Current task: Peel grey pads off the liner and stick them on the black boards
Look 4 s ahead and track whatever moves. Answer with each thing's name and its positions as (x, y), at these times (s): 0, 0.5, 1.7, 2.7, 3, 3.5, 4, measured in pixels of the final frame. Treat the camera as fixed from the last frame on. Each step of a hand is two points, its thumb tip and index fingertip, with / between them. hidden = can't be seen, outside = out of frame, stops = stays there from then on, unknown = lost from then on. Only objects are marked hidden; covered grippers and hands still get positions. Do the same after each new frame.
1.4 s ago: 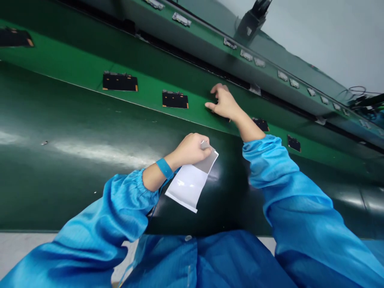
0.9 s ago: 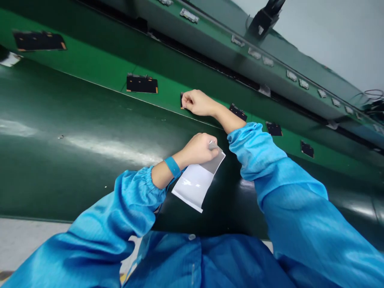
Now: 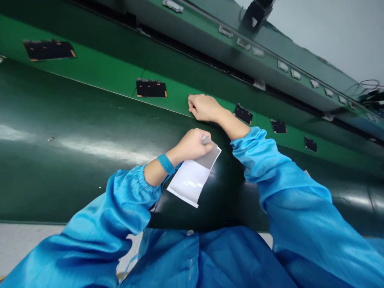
right hand: (191, 110)/(190, 107) (218, 140)/(218, 142) (216, 139)/(212, 137) (191, 110)/(183, 104) (196, 111)/(188, 106) (201, 114)/(195, 107) (195, 101)/(197, 89)

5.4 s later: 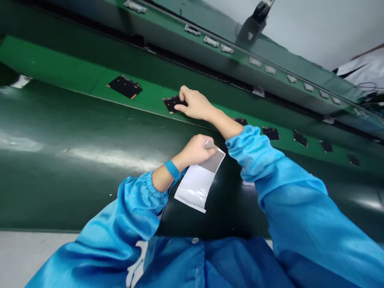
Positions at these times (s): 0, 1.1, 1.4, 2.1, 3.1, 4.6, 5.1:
white liner sheet with grey pads: (200, 176) (206, 169) (206, 168) (200, 179) stops
right hand: (176, 107)/(181, 102) (221, 141)/(221, 141) (220, 142)/(214, 144) (159, 99)/(160, 91) (170, 102)/(171, 94) (190, 107)/(190, 101) (198, 113)/(197, 108)

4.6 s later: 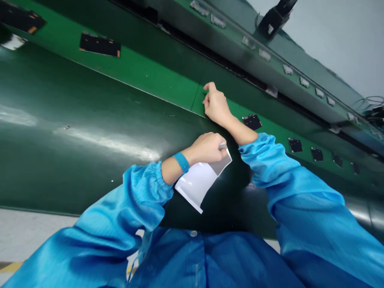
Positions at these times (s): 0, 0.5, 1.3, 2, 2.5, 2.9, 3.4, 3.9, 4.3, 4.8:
right hand: (200, 98)/(200, 91) (207, 105)/(207, 99) (218, 108)/(221, 104) (229, 111)/(230, 106) (235, 115)/(236, 111) (243, 113)/(253, 113) (166, 80)/(178, 81) (172, 91)/(171, 90) (180, 93)/(178, 94) (189, 98)/(186, 99)

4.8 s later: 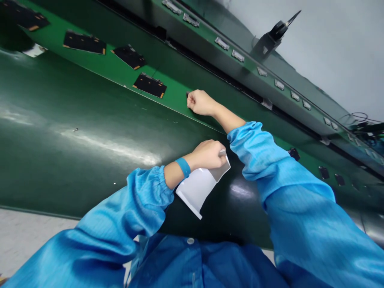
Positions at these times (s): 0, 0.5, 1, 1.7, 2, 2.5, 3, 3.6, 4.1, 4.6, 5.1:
white liner sheet with grey pads: (202, 181) (198, 171) (197, 161) (197, 165) (199, 164) (193, 165) (193, 166) (193, 166) (193, 167) (193, 167) (193, 163)
left hand: (221, 158)/(218, 162) (214, 140)/(207, 146) (209, 134)/(200, 139) (208, 134)/(198, 142) (209, 135)/(199, 143) (202, 133)/(195, 142) (204, 135)/(195, 143) (203, 136)/(195, 142) (205, 136)/(198, 145) (204, 136)/(197, 144) (203, 134)/(196, 142)
right hand: (192, 107)/(190, 108) (203, 110)/(207, 115) (211, 132)/(208, 135) (209, 135)/(210, 132) (210, 135)/(205, 135) (193, 108)/(189, 100) (191, 113)/(184, 103) (200, 118)/(193, 108) (193, 91)/(196, 92) (194, 96)/(193, 96) (197, 99)/(199, 97)

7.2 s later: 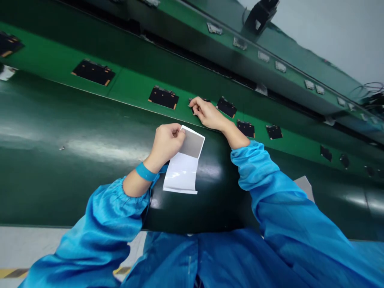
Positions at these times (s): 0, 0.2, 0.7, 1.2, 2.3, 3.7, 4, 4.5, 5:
left hand: (184, 132)/(181, 140) (185, 132)/(181, 141) (185, 133)/(181, 141) (186, 134)/(182, 142) (187, 134)/(180, 142) (193, 132)/(187, 132) (191, 133)/(186, 134) (192, 134)/(188, 135) (195, 138)/(192, 139)
right hand: (196, 110)/(190, 108) (198, 112)/(192, 110) (205, 116)/(198, 110) (181, 109)/(185, 109) (193, 115)/(192, 115) (202, 134)/(202, 135) (206, 129)/(207, 134) (203, 126)/(202, 117) (182, 108)/(178, 97)

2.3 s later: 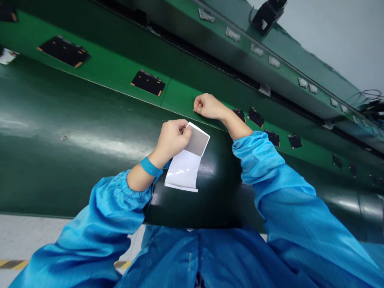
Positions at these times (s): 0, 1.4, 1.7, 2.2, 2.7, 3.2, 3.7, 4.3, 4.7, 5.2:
white liner sheet with grey pads: (187, 158) (181, 152) (181, 152) (181, 154) (183, 158) (182, 158) (183, 159) (179, 166) stops
left hand: (191, 130)/(184, 137) (197, 128)/(191, 128) (195, 128)/(190, 130) (197, 130)/(192, 131) (199, 134)/(195, 135) (199, 134)/(195, 136) (200, 136)/(197, 137) (199, 145)/(196, 148) stops
right hand: (197, 112)/(195, 112) (206, 130)/(206, 132) (211, 126)/(211, 131) (207, 122)/(207, 114) (186, 104)/(183, 93) (195, 107)/(191, 97) (198, 105)/(205, 94) (146, 90)/(145, 87) (157, 96)/(155, 92) (169, 102)/(166, 99)

